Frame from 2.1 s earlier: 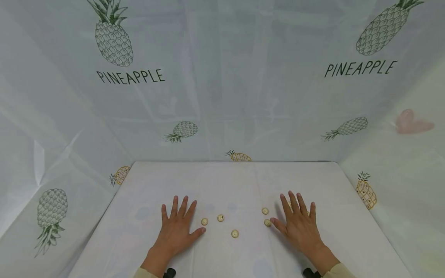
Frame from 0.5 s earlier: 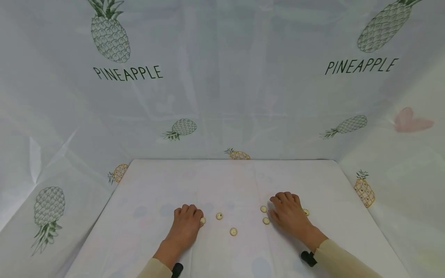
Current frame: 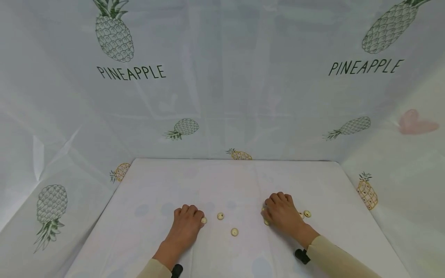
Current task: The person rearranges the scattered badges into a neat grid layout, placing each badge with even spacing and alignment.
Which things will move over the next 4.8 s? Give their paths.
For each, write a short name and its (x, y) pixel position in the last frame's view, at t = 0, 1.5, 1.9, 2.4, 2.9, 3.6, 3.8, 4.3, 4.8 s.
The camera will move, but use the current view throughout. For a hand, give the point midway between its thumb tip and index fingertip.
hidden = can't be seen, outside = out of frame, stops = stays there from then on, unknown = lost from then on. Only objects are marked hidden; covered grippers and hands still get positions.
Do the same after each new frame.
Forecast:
round cream badge: (264, 207) (265, 208) (265, 208) (266, 208) (266, 208) (266, 200) (264, 190) (256, 181) (254, 181)
right hand: (268, 212) (270, 212) (270, 212) (271, 212) (270, 212) (271, 202) (269, 192) (261, 184) (259, 184)

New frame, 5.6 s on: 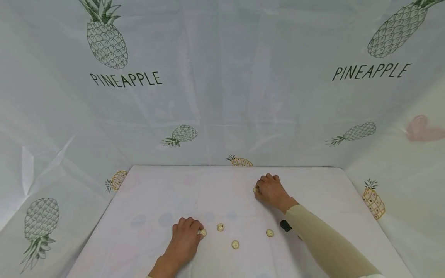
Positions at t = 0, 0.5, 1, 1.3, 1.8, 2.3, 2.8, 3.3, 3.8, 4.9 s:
right hand: (260, 192) (259, 191) (266, 201) (271, 216) (275, 231) (272, 236) (272, 236) (271, 236) (270, 235) (270, 232)

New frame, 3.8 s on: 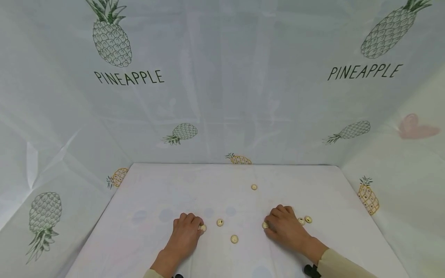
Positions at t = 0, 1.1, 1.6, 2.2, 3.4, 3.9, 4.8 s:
round cream badge: (265, 225) (263, 224) (264, 210) (259, 187) (242, 187) stops
right hand: (268, 230) (268, 226) (269, 212) (263, 190) (246, 189) stops

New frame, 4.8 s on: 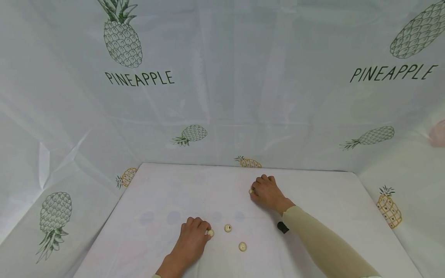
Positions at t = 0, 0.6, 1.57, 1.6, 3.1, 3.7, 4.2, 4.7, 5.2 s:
round cream badge: hidden hidden hidden hidden (300, 217) (299, 217) (296, 214) (282, 206) (271, 201)
right hand: (255, 194) (255, 194) (273, 185) (274, 186) (305, 221) (303, 222) (301, 218) (287, 209) (274, 205)

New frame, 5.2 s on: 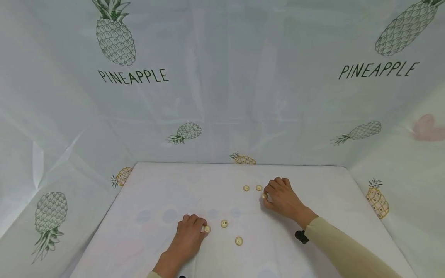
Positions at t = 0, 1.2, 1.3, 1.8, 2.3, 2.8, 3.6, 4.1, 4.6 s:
round cream badge: (265, 195) (252, 194) (250, 192) (237, 188) (230, 189) stops
right hand: (269, 199) (256, 196) (254, 195) (240, 190) (233, 191) (232, 191) (236, 188) (260, 187) (294, 198)

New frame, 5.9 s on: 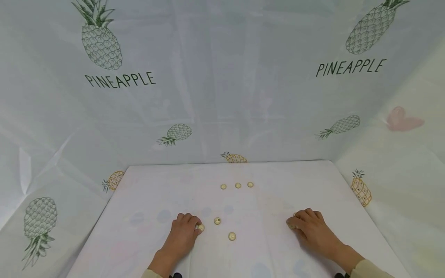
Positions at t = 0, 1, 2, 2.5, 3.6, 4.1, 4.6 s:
round cream badge: (293, 225) (289, 225) (280, 218) (268, 208) (252, 196) stops
right hand: (297, 231) (293, 231) (286, 221) (273, 210) (255, 198) stops

